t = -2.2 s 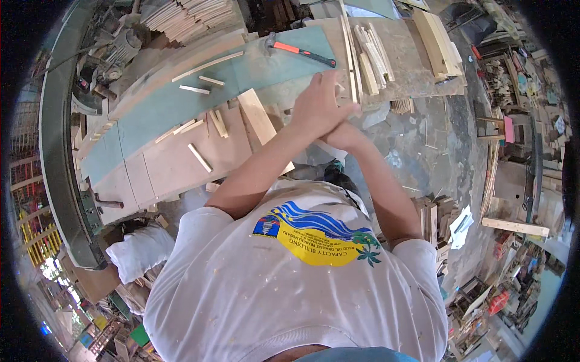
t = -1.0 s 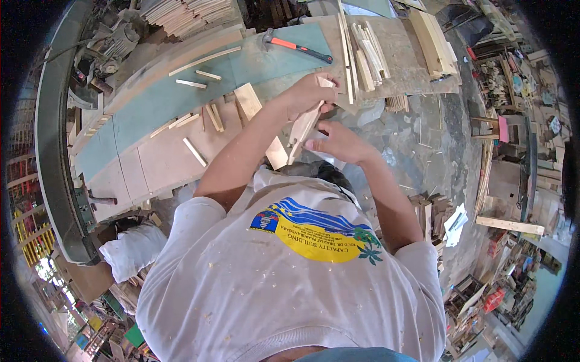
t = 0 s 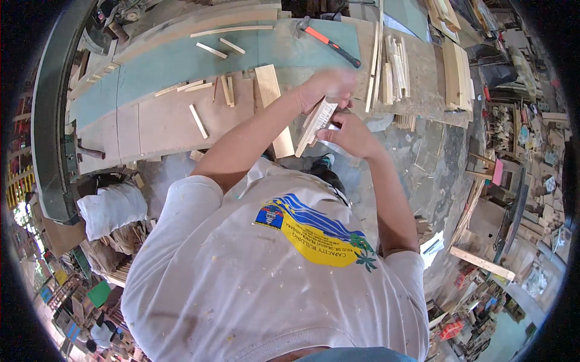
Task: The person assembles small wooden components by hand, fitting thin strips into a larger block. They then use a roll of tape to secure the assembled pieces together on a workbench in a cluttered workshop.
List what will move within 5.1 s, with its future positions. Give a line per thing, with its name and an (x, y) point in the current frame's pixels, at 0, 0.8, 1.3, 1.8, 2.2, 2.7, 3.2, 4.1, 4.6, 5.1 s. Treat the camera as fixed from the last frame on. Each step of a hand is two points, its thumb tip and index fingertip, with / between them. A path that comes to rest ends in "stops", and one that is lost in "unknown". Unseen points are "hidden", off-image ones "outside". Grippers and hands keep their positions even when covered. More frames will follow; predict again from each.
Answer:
bundle of fitted wooden pieces: (317, 121) (308, 113) (281, 121) (269, 95) (268, 108) (276, 104) (264, 98) (263, 113) (260, 90) (281, 93)
roll of clear tape: (333, 145) (311, 133) (284, 146) (248, 120) (244, 134) (244, 124) (246, 124) (235, 142) (244, 132) (259, 116)
left hand: (350, 82)/(353, 84) (352, 69)/(348, 84) (321, 55)/(330, 64) (261, 107)/(263, 90) (260, 122)/(260, 113) (260, 110)/(259, 103) (262, 110)/(260, 104) (251, 125)/(256, 115) (258, 106)/(257, 110) (269, 84)/(271, 85)
right hand: (318, 135)/(321, 125) (326, 125)/(337, 107) (308, 120)/(294, 102) (279, 116)/(286, 91) (267, 119)/(276, 112) (273, 102)/(273, 101) (274, 108)/(277, 94) (260, 114)/(259, 107) (261, 101)/(264, 85) (229, 80)/(227, 76)

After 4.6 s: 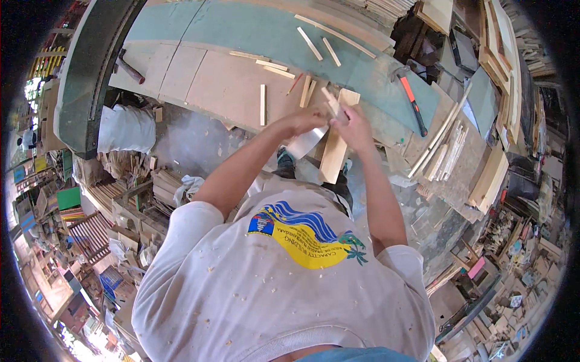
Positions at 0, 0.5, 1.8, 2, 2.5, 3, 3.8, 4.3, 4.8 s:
bundle of fitted wooden pieces: (337, 110) (348, 121) (349, 108) (344, 97) (337, 99) (339, 101) (342, 99) (304, 90) (273, 111)
roll of clear tape: (305, 142) (323, 134) (319, 130) (316, 130) (307, 133) (303, 134) (237, 77) stops
left hand: (328, 125)/(323, 125) (345, 108)/(345, 107) (337, 111)/(335, 115) (335, 111)/(331, 117) (326, 115)/(322, 119) (328, 120)/(324, 119) (263, 76)/(253, 59) (299, 114)/(290, 100) (282, 115)/(284, 99)
right hand: (333, 122)/(343, 108) (315, 85)/(314, 78) (356, 70)/(348, 69) (353, 99)/(344, 102) (334, 108)/(333, 110) (340, 116)/(340, 105) (337, 109)/(346, 108) (332, 86)/(329, 87) (295, 135)/(301, 118)

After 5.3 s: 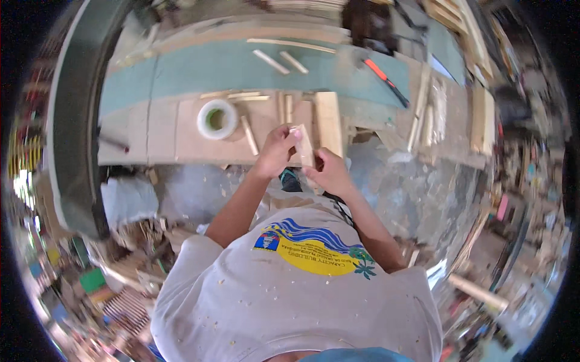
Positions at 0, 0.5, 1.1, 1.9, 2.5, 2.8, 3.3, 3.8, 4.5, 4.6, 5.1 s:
bundle of fitted wooden pieces: (305, 152) (406, 154) (445, 115) (441, 115) (441, 115) (441, 115) (441, 115) hidden hidden hidden hidden
roll of clear tape: (217, 119) (217, 119) (217, 119) (206, 130) stops
short thin wooden strip: (249, 135) (249, 135) (249, 135) (249, 135) (259, 124) (272, 112) (280, 120) (256, 147) (203, 263) (190, 270) (132, 245)
pair of short wooden strips: (248, 96) (248, 96) (248, 96) (248, 96) (260, 105) (276, 105) (286, 111) (264, 146) (201, 260) (189, 267) (133, 241)
left hand: (298, 131)/(301, 132) (335, 135)/(330, 133) (300, 151)/(297, 152) (228, 141)/(217, 132) (264, 124)/(262, 124) (275, 113)/(281, 113) (287, 119)/(292, 120) (269, 144)/(265, 141) (201, 246)/(196, 237) (189, 253)/(186, 244) (137, 236)/(139, 232)
right hand: (305, 171)/(313, 160) (397, 151)/(404, 145) (443, 127)/(444, 124) (277, 118)/(275, 103) (270, 119)/(274, 116) (281, 120)/(288, 119) (296, 121)/(300, 119) (283, 154)/(281, 148) (225, 255)/(216, 254) (210, 261)/(204, 261) (146, 233)/(142, 229)

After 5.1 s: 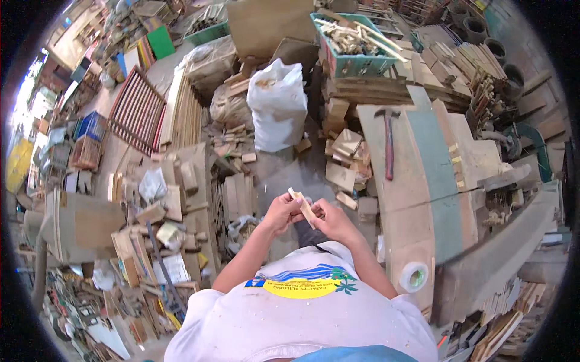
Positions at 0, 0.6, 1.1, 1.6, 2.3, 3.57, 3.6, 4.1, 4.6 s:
short thin wooden strip: (299, 205) (358, 137) (368, 125) (349, 143) (357, 134) (362, 68) (361, 65) (398, 82) (401, 93)
pair of short wooden strips: (305, 207) (363, 141) (370, 123) (351, 137) (360, 129) (368, 65) (367, 62) (394, 75) (397, 84)
small notched wooden block: hidden hidden hidden hidden hidden (355, 60) (355, 62) (382, 88) (386, 98)
left hand: (299, 199)/(303, 198) (362, 144)/(362, 149) (333, 60)/(335, 56) (356, 45)/(360, 45) (319, 39)/(320, 32) (351, 59)/(365, 55) (351, 62)/(366, 60) (327, 42)/(328, 35) (324, 43)/(325, 34)
right hand: (313, 220)/(314, 211) (356, 155)/(364, 143) (362, 137)/(370, 135) (341, 152)/(351, 154) (352, 143)/(360, 144) (352, 77)/(366, 81) (352, 74)/(366, 76) (388, 90)/(390, 87) (391, 102)/(390, 97)

